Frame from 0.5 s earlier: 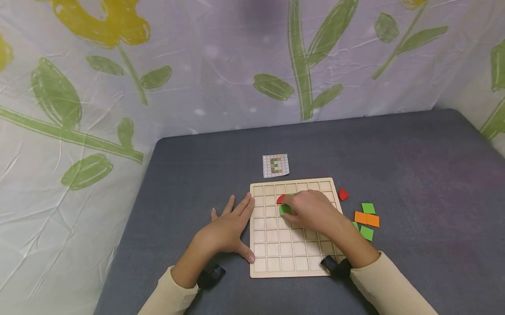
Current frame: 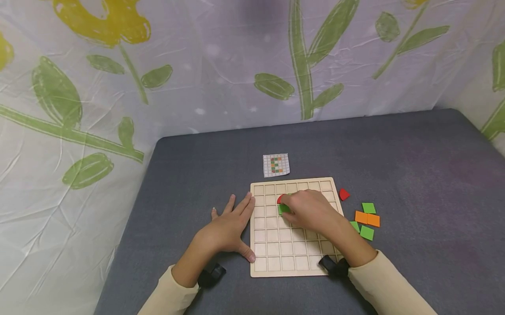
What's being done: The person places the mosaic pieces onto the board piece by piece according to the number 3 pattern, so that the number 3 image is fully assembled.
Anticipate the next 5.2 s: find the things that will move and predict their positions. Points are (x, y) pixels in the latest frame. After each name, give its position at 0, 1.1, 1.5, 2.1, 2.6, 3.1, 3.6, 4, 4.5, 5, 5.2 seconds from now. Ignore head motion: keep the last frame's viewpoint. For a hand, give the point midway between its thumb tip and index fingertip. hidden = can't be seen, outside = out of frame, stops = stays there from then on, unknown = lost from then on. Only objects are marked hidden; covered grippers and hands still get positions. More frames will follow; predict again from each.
right hand: (281, 212) (280, 212) (284, 216) (289, 219) (291, 222) (303, 225) (334, 216) (356, 223) (357, 219) stops

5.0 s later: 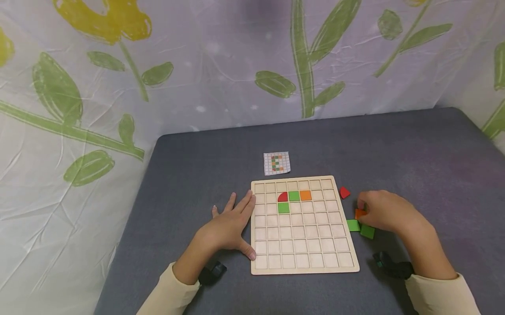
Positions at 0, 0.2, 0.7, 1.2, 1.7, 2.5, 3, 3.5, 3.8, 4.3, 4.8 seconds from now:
orange square tile: (361, 214) (361, 214) (361, 212) (343, 207) (331, 211) (315, 215) (305, 217) (296, 219) (291, 220) (287, 221) (286, 221)
right hand: (356, 217) (356, 216) (356, 216) (340, 211) (326, 214) (312, 216) (303, 218) (295, 220) (291, 222) (286, 224) (283, 223)

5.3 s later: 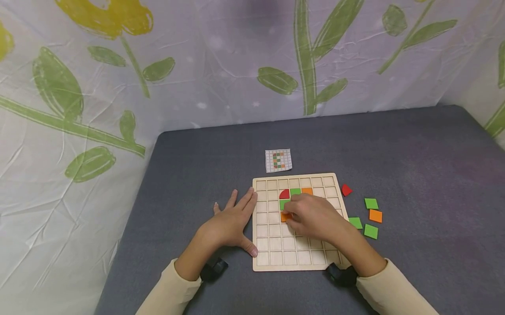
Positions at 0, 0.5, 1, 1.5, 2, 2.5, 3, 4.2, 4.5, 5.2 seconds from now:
right hand: (285, 220) (285, 218) (283, 218) (284, 218) (284, 218) (284, 218) (285, 222) (340, 223) (345, 224) (348, 225)

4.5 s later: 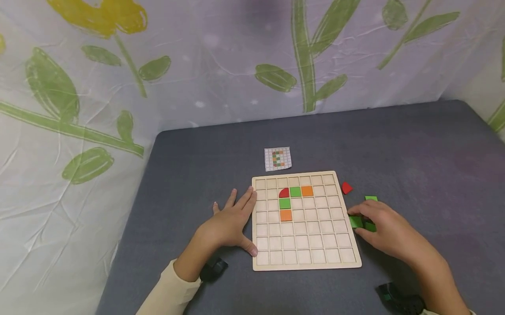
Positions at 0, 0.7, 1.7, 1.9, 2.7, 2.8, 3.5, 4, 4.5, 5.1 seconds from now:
green square tile: (356, 221) (358, 222) (351, 221) (342, 220) (323, 213) (321, 213) (302, 214) (299, 213) stops
right hand: (345, 223) (349, 223) (342, 224) (335, 223) (317, 216) (314, 215) (298, 216) (295, 216) stops

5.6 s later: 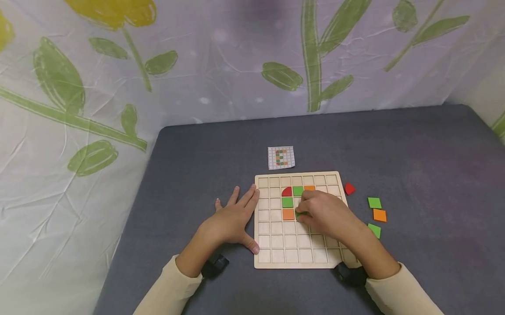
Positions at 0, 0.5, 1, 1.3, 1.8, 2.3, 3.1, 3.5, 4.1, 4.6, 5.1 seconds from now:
green square tile: (375, 203) (375, 203) (375, 203) (375, 203) (375, 203) (373, 200) (368, 193) (368, 192) (367, 192) (367, 191) (361, 190)
right hand: (294, 218) (295, 219) (303, 217) (321, 202) (367, 195) (366, 200) (360, 194) (358, 192) (358, 192) (358, 191) (350, 192)

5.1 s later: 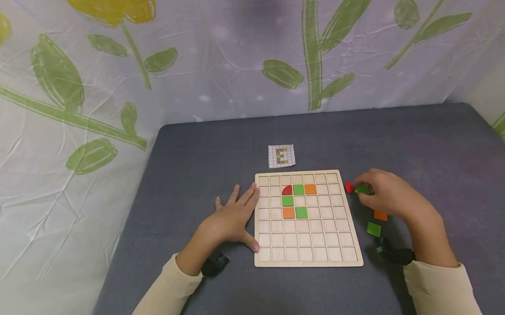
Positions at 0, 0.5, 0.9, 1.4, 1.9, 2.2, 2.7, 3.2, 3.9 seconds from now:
green square tile: (362, 189) (351, 191) (340, 194) (328, 200) (311, 212) (303, 217) (296, 223) (289, 225) (289, 226)
right hand: (351, 191) (340, 194) (330, 197) (318, 202) (305, 215) (299, 220) (289, 224) (284, 226) (283, 225)

